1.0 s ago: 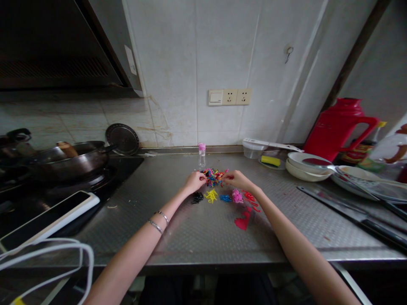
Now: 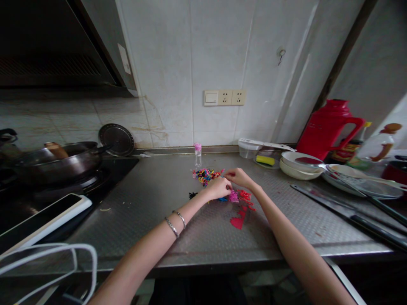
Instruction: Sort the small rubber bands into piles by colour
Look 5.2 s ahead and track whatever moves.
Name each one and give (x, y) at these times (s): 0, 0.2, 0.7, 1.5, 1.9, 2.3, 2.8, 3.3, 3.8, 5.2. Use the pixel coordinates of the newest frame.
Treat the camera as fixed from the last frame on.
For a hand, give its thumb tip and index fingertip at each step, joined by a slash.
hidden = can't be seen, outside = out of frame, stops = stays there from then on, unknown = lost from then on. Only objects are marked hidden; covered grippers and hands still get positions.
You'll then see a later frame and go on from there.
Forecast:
left hand: (230, 191)/(232, 191) (224, 187)/(229, 187) (198, 174)/(201, 173) (197, 177)/(199, 176) (201, 179)/(202, 180) (205, 186)/(206, 186) (207, 186)/(207, 186) (206, 185)/(207, 185) (210, 182)/(210, 183) (206, 175)/(205, 178)
right hand: (226, 176)/(224, 178) (227, 177)/(224, 178) (228, 177)/(226, 177) (225, 177)/(226, 178) (227, 177)/(225, 178) (223, 188)/(222, 191) (224, 181)/(220, 184) (225, 182)/(222, 184) (227, 180)/(224, 183) (219, 181)/(217, 181)

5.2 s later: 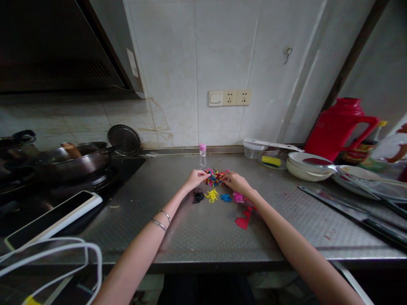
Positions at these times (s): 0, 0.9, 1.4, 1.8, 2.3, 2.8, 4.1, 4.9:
small blue rubber band: hidden (225, 178) (223, 190) hidden hidden hidden hidden hidden
left hand: (211, 175)/(209, 178) (210, 177)/(209, 179) (210, 178)/(210, 179) (216, 183)/(217, 183) (218, 185)/(218, 184) (216, 178)/(217, 179) (209, 175)/(210, 175) (210, 178)/(211, 179)
right hand: (224, 181)/(222, 181) (225, 178)/(224, 179) (227, 191)/(225, 192) (229, 181)/(225, 182) (230, 181)/(224, 183) (230, 181)/(225, 183) (226, 183)/(221, 182) (234, 174)/(231, 172)

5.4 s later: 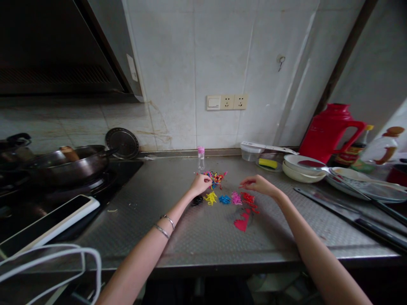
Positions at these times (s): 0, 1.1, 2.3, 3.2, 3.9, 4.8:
left hand: (212, 182)/(213, 183) (223, 189)/(220, 189) (239, 182)/(238, 185) (194, 176)/(194, 182) stops
right hand: (244, 187)/(241, 186) (246, 186)/(243, 186) (248, 185)/(244, 185) (246, 184)/(241, 182) (232, 174)/(228, 173) (239, 181)/(237, 182)

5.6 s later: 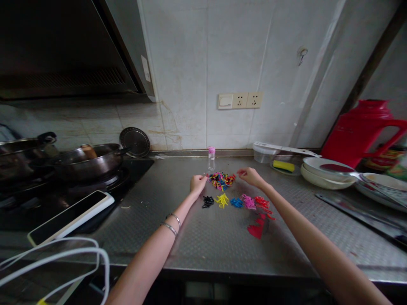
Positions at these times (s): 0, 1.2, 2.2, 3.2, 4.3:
left hand: (206, 178)/(205, 185) (209, 178)/(208, 185) (224, 189)/(223, 189) (225, 190)/(223, 189) (223, 193)/(223, 193)
right hand: (241, 175)/(237, 174) (245, 177)/(241, 174) (241, 179)/(236, 178) (236, 187)/(230, 186) (227, 190)/(225, 190)

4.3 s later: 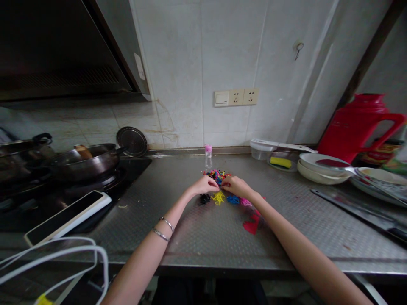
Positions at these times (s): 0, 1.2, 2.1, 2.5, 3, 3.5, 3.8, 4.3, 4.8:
small blue rubber band: (220, 187) (232, 194) hidden hidden hidden hidden hidden hidden hidden
left hand: (219, 190)/(220, 190) (209, 182)/(210, 183) (209, 180)/(210, 182) (207, 177)/(208, 178) (216, 179)/(216, 180) (218, 181)/(218, 181) (213, 175)/(213, 176) (216, 178)/(216, 179) (248, 192)/(252, 193)
right hand: (223, 187)/(221, 187) (236, 195)/(234, 196) (238, 183)/(234, 186) (239, 182)/(237, 184) (226, 184)/(222, 176) (224, 184)/(220, 182) (222, 186)/(219, 186) (232, 176)/(229, 176) (247, 171)/(246, 172)

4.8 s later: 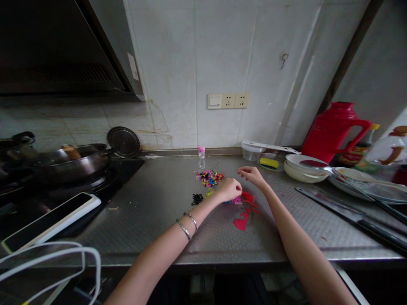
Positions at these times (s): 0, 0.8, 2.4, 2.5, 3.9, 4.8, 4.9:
small red rubber band: hidden hidden hidden hidden (230, 184) (231, 178) (239, 181)
left hand: (240, 191)/(242, 192) (210, 179)/(211, 181) (203, 181)/(204, 182) stops
right hand: (239, 171)/(237, 172) (233, 177)/(230, 177) (221, 184)/(221, 185) (221, 184)/(221, 185) (246, 190)/(244, 191) (238, 183)/(232, 180) (244, 186)/(237, 184)

